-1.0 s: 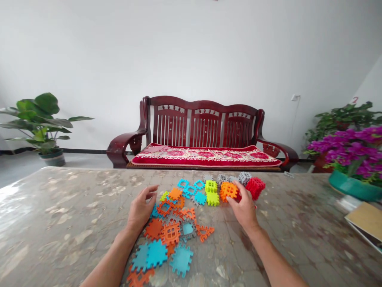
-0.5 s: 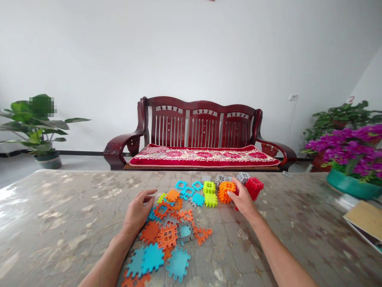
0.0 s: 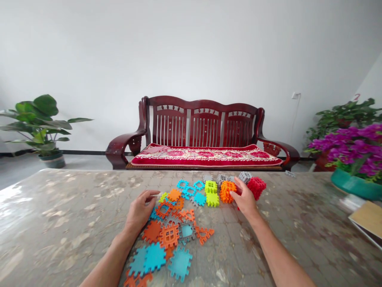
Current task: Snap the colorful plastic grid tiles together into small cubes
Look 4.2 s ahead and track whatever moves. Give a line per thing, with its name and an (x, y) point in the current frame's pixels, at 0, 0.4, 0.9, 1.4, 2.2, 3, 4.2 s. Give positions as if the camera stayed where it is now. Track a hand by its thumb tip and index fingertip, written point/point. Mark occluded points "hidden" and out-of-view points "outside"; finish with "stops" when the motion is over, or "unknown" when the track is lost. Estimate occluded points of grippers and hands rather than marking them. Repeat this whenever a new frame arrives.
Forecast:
pile of orange and blue tiles: (169, 231) (169, 231) (169, 232) (167, 232) (165, 226) (170, 214) (165, 200)
left hand: (156, 198)/(159, 194) (155, 198)/(159, 195) (155, 199)/(160, 196) (155, 199)/(160, 196) (165, 200)/(167, 195) (163, 252)/(170, 220) (142, 198)/(144, 192)
right hand: (232, 191)/(234, 177) (220, 203)/(214, 193) (194, 243)/(189, 215) (181, 282)/(177, 224) (182, 236)/(185, 210) (187, 229)/(187, 208) (182, 214)/(183, 199)

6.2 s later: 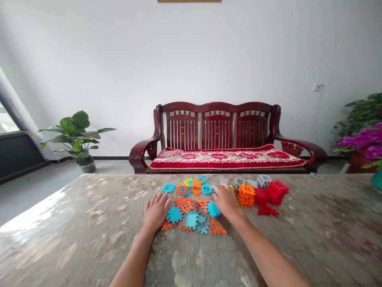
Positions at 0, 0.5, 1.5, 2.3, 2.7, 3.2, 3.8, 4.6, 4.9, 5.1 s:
pile of orange and blue tiles: (190, 210) (190, 210) (190, 210) (190, 210) (190, 210) (193, 209) (196, 211) (194, 218) stops
blue square frame tile: (214, 188) (212, 187) (290, 211) (284, 212) (287, 214) stops
left hand: (169, 201)/(168, 194) (173, 202)/(174, 197) (173, 203)/(173, 197) (172, 203)/(173, 197) (163, 190)/(160, 184) (182, 191)/(183, 185) (204, 187)/(205, 181) (206, 197)/(208, 194) (200, 191)/(202, 187) (198, 190)/(201, 186)
right hand: (215, 195)/(210, 189) (208, 193)/(203, 185) (294, 219)/(290, 202) (299, 217)/(293, 205) (271, 222)/(257, 217) (260, 225)/(250, 223) stops

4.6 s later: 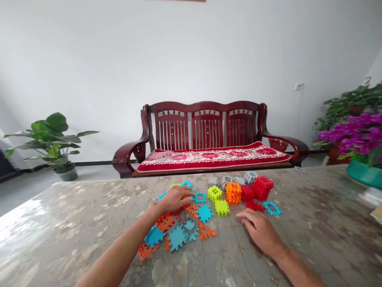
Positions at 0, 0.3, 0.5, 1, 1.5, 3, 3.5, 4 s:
blue square frame tile: (200, 198) (200, 198) (200, 198) (200, 198) (200, 198) (190, 204) (191, 212) (247, 237)
left hand: (193, 198)/(196, 194) (188, 192)/(190, 187) (185, 191)/(188, 186) (160, 209)/(160, 199) (152, 205)/(148, 199) (152, 208)/(154, 200) stops
right hand: (245, 220)/(237, 219) (245, 220)/(237, 219) (245, 220)/(237, 219) (244, 220)/(236, 220) (241, 216)/(234, 214) (206, 205)/(199, 197) (210, 200)/(210, 201) (247, 232)/(242, 223)

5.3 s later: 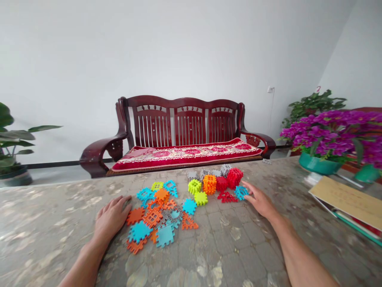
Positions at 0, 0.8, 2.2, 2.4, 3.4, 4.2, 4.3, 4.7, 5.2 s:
left hand: (129, 204)/(129, 198) (129, 204)/(130, 197) (130, 203)/(130, 197) (130, 203)/(130, 197) (130, 204)/(131, 197) (145, 203)/(147, 195) stops
right hand: (246, 196)/(241, 183) (242, 197)/(240, 194) (242, 201)/(240, 192) (242, 201)/(240, 193) (243, 195)/(246, 188) (183, 193)/(179, 192) (176, 190)/(173, 189) (169, 185)/(169, 181) (177, 184)/(170, 180)

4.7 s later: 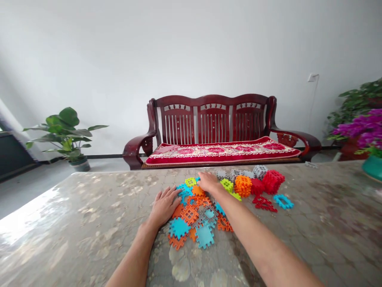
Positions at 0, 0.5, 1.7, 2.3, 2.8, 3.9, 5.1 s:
blue arch window tile: (199, 180) (205, 184) (243, 231) (251, 217) (251, 222) (286, 199) (285, 199)
right hand: (199, 182)/(199, 178) (209, 182)/(201, 177) (249, 223)/(237, 218) (247, 218)/(242, 204) (257, 230)/(244, 212) (295, 206)/(285, 186) (291, 203)/(299, 192)

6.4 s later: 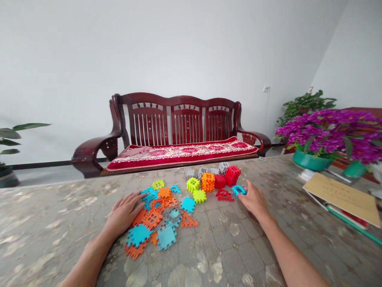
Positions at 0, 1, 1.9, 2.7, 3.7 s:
right hand: (242, 193)/(246, 181) (239, 193)/(245, 183) (211, 201)/(204, 197) (164, 225)/(159, 216) (164, 224)/(159, 216)

